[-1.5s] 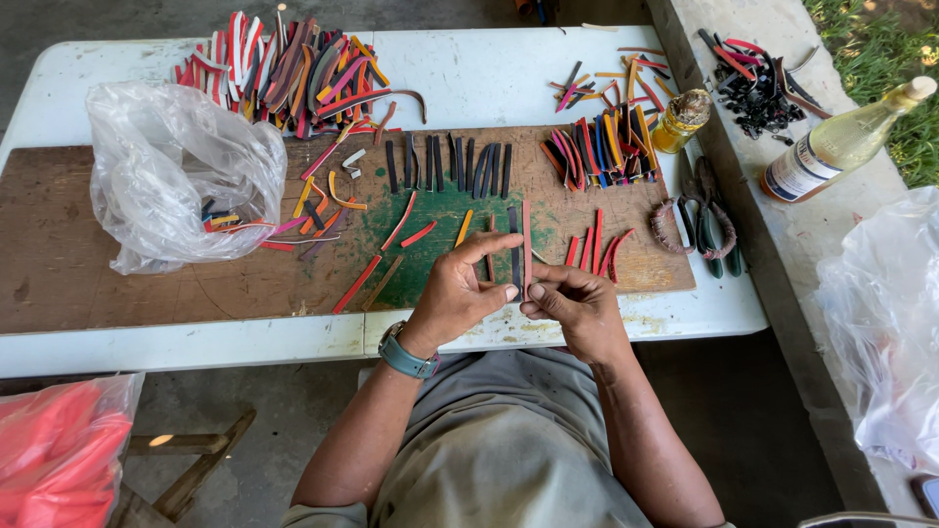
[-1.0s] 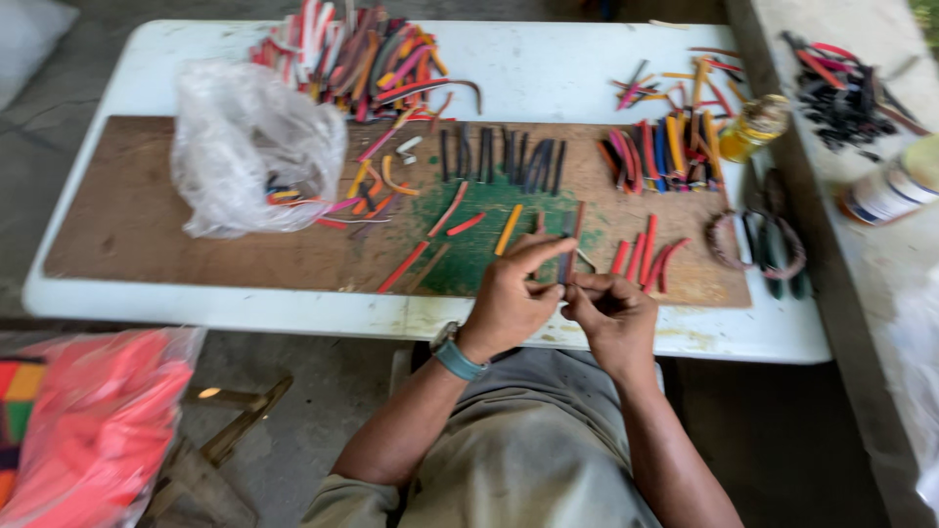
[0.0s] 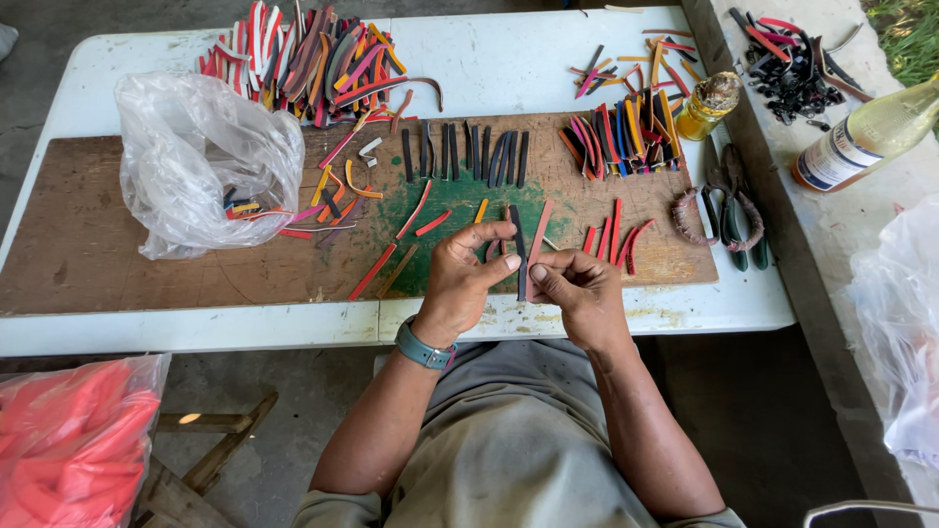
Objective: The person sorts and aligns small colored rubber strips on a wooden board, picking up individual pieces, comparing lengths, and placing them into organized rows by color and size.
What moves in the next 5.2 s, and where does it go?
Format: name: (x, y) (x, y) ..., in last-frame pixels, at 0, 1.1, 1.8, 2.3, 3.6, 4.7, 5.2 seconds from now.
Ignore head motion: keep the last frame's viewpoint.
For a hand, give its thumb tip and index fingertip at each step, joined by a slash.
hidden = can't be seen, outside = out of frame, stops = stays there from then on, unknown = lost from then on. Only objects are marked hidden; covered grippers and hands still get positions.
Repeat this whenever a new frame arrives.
black rubber strip: (519, 254) (520, 274) (516, 283) (519, 287) hidden hidden (629, 164)
dusty pink rubber strip: (538, 239) (528, 270) (525, 280) (526, 285) hidden hidden (635, 163)
black rubber strip: (522, 158) (522, 158) (522, 158) (522, 158) (522, 158) (456, 226) (447, 270)
left hand: (516, 261)/(513, 232) (517, 266)/(507, 240) (518, 259)/(513, 232) (521, 256)/(527, 246) (544, 190)/(548, 179) (461, 198)/(453, 193) (446, 274)/(436, 250)
right hand: (539, 270)/(534, 265) (534, 266)/(534, 260) (533, 267)/(531, 262) (539, 259)/(534, 255) (623, 179)/(622, 168) (609, 176)/(609, 170) (509, 218)/(504, 211)

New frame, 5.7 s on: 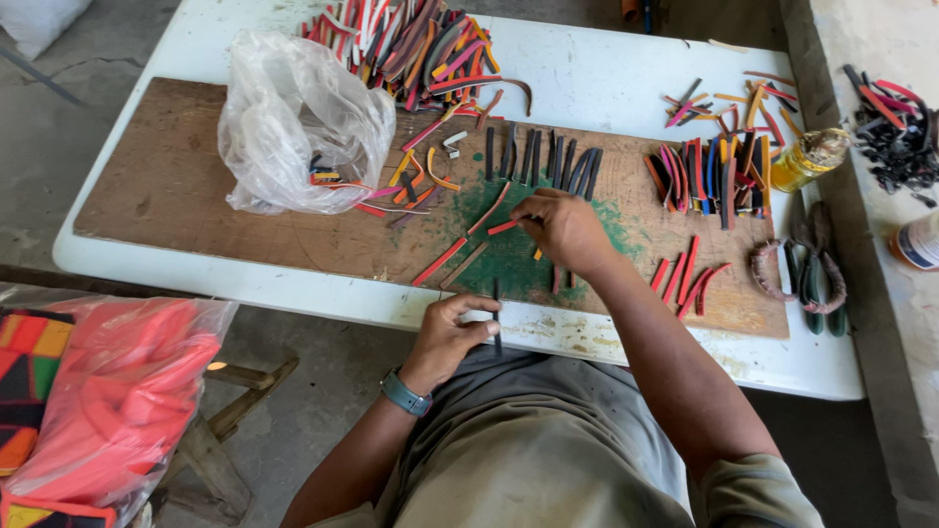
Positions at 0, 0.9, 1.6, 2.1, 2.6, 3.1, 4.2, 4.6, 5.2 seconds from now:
black rubber strip: (497, 315) (440, 287) (506, 284) (554, 286) (557, 287) (566, 290) (583, 289) (583, 300) (594, 313)
tan brown rubber strip: (464, 264) (457, 269) (536, 263) (559, 278) (559, 281) (562, 286) (586, 286) (585, 301) (595, 314)
left hand: (496, 327)/(498, 308) (446, 303)/(438, 275) (507, 299)/(507, 263) (549, 313)/(562, 270) (551, 314)/(563, 271) (560, 314)/(577, 275) (583, 290)/(573, 257) (592, 279)/(592, 251) (608, 276)/(607, 251)
right hand: (518, 220)/(516, 217) (489, 267)/(469, 251) (549, 287)/(541, 272) (569, 313)/(564, 284) (566, 316)/(563, 292) (566, 317)/(566, 295) (588, 298)/(587, 302) (598, 296)/(595, 291) (607, 284)/(607, 281)

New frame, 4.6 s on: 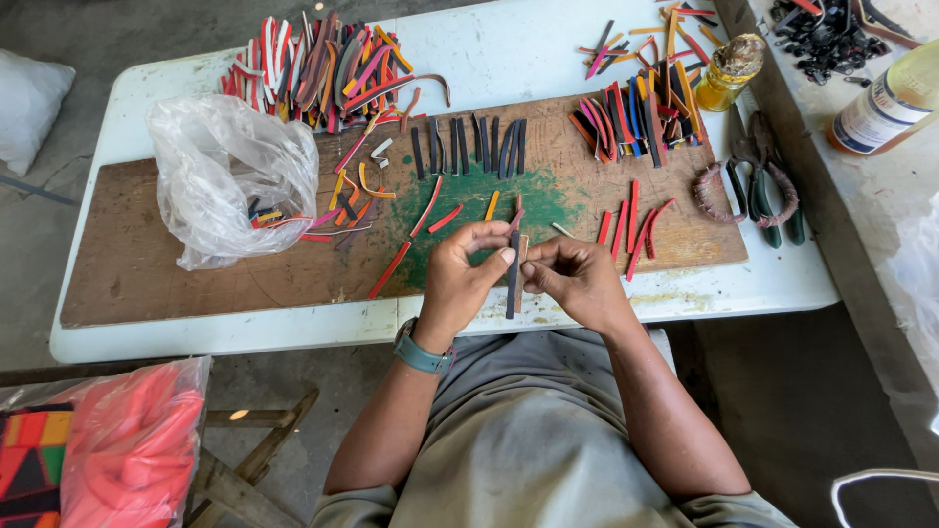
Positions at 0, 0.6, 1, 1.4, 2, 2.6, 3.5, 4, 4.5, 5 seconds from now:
black rubber strip: (512, 274) (521, 284) (535, 298) (547, 281) (624, 145) (648, 138) stops
tan brown rubber strip: (521, 274) (529, 284) (543, 297) (555, 279) (633, 144) (656, 137) stops
black rubber strip: (521, 147) (521, 147) (521, 147) (521, 147) (521, 147) (521, 147) (494, 186) (499, 283) (512, 248) (515, 262)
dusty pink rubber strip: (518, 210) (518, 210) (518, 210) (518, 210) (518, 210) (518, 210) (518, 210) (545, 180) (555, 255) (538, 257)
left hand: (511, 253)/(505, 226) (520, 246)/(513, 222) (535, 252)/(537, 229) (545, 279)/(525, 237) (512, 145)/(508, 135) (520, 118)/(532, 106) (480, 166)/(484, 147) (500, 256)/(499, 245) (518, 243)/(521, 231) (532, 248)/(527, 238)
right hand: (528, 267)/(526, 262) (533, 253)/(533, 250) (547, 263)/(549, 261) (550, 271)/(556, 266) (634, 129)/(643, 124) (647, 108)/(651, 96) (543, 198)/(524, 192) (564, 165)/(561, 158) (558, 218)/(555, 212) (544, 262)/(539, 238)

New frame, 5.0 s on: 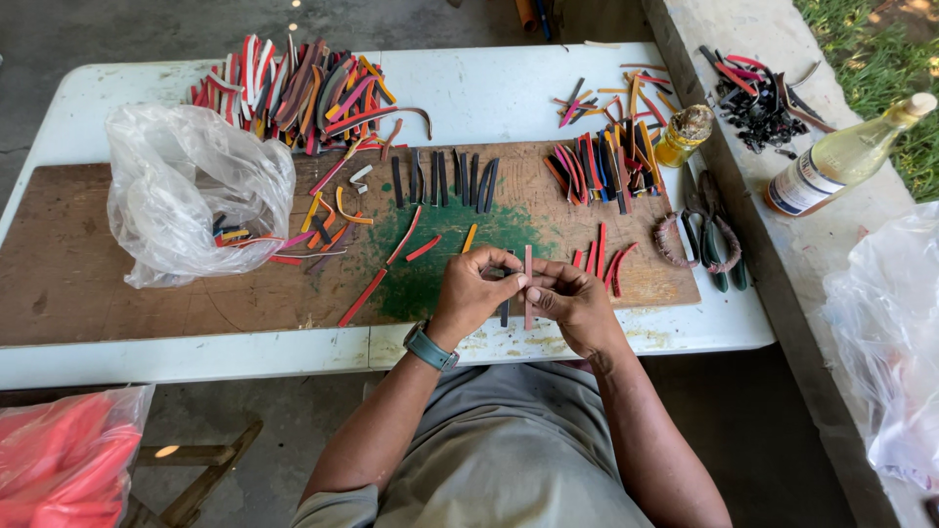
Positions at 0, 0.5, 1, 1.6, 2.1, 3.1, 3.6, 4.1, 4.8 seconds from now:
black rubber strip: (506, 290) (464, 302) (486, 302) (483, 300) (461, 286) (460, 299) stops
dusty pink rubber strip: (528, 286) (533, 290) (507, 293) (499, 289) (503, 294) stops
bright red rubber strip: (362, 296) (362, 296) (362, 296) (362, 296) (362, 296) (374, 280) (358, 291) stops
left hand: (523, 277)/(517, 268) (463, 294)/(452, 251) (485, 294)/(474, 254) (483, 290)/(484, 275) (466, 293)/(463, 273) (365, 293)/(365, 280) (449, 316)/(446, 306) (294, 306)/(287, 316) (343, 280)/(335, 282)
right hand: (533, 291)/(528, 268) (536, 318)/(532, 288) (509, 317)/(503, 291) (505, 317)/(498, 293) (505, 318)/(501, 295) (507, 325)/(501, 307) stops

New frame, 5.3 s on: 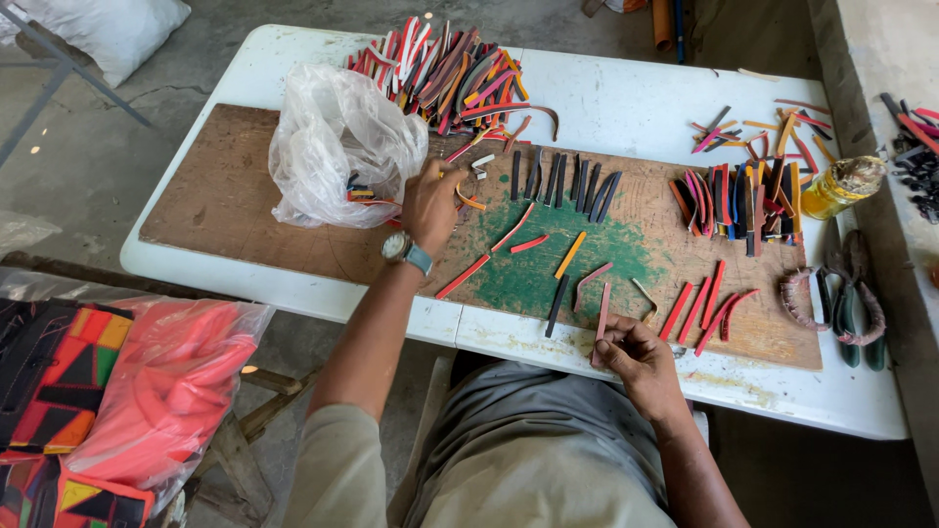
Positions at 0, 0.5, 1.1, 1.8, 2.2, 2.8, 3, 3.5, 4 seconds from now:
dusty pink rubber strip: (603, 318) (602, 322) (602, 321) (617, 310) (617, 309) (618, 303) (655, 274) (646, 236) (658, 248)
bright red rubber strip: (462, 276) (462, 276) (479, 284) (579, 307) (607, 312) (610, 309) (588, 297) (530, 291) (509, 283)
left hand: (451, 190)/(464, 176) (446, 178)/(452, 168) (472, 281)/(474, 281) (573, 332)/(582, 295) (592, 341)/(614, 290) (599, 339)/(618, 284) (581, 327)/(593, 272) (525, 317)/(534, 275) (511, 309)/(513, 267)
right hand: (602, 345)/(599, 325) (600, 349)/(597, 328) (600, 346)/(596, 326) (613, 339)/(610, 313) (613, 340)/(613, 306) (612, 335)/(614, 303) (648, 304)/(650, 286) (664, 255)/(648, 246) (578, 295)/(565, 286)

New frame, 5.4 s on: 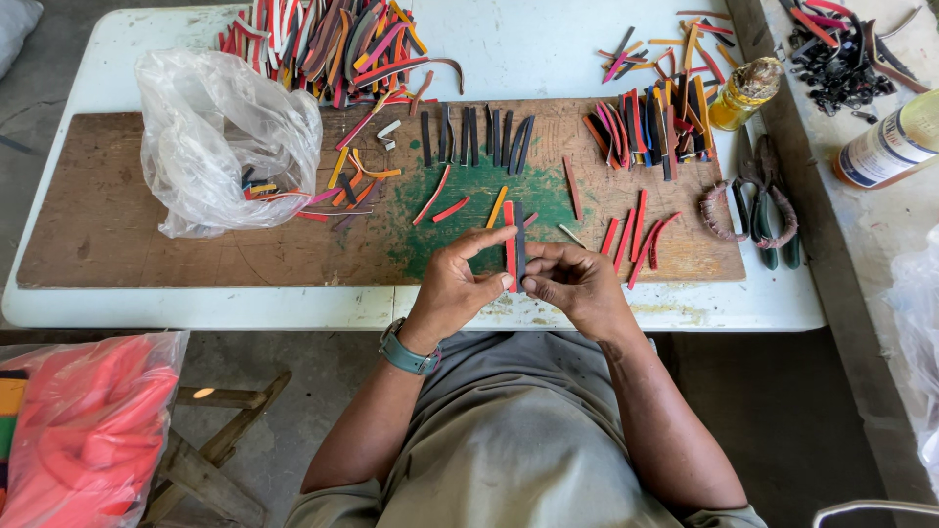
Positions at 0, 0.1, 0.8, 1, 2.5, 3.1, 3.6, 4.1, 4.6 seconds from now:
black rubber strip: (519, 246) (520, 247) (528, 256) (529, 255) (527, 274) (527, 279) (535, 282) (533, 286) (529, 308)
bright red rubber strip: (509, 246) (509, 247) (519, 255) (520, 254) (519, 272) (519, 277) (527, 280) (524, 285) (520, 308)
left hand: (509, 279)/(516, 228) (509, 279)/(518, 228) (516, 267)/(526, 239) (517, 266)/(525, 239) (519, 263)/(523, 231) (522, 266)/(523, 239) (525, 244)/(533, 238) (529, 251)/(530, 243) (536, 266)/(532, 266)
right hand: (527, 284)/(525, 251) (527, 284)/(525, 250) (535, 268)/(532, 250) (536, 265)/(534, 248) (534, 269)/(534, 251) (541, 264)/(536, 245) (547, 256)/(547, 248) (546, 248)/(541, 249) (544, 279)/(546, 276)

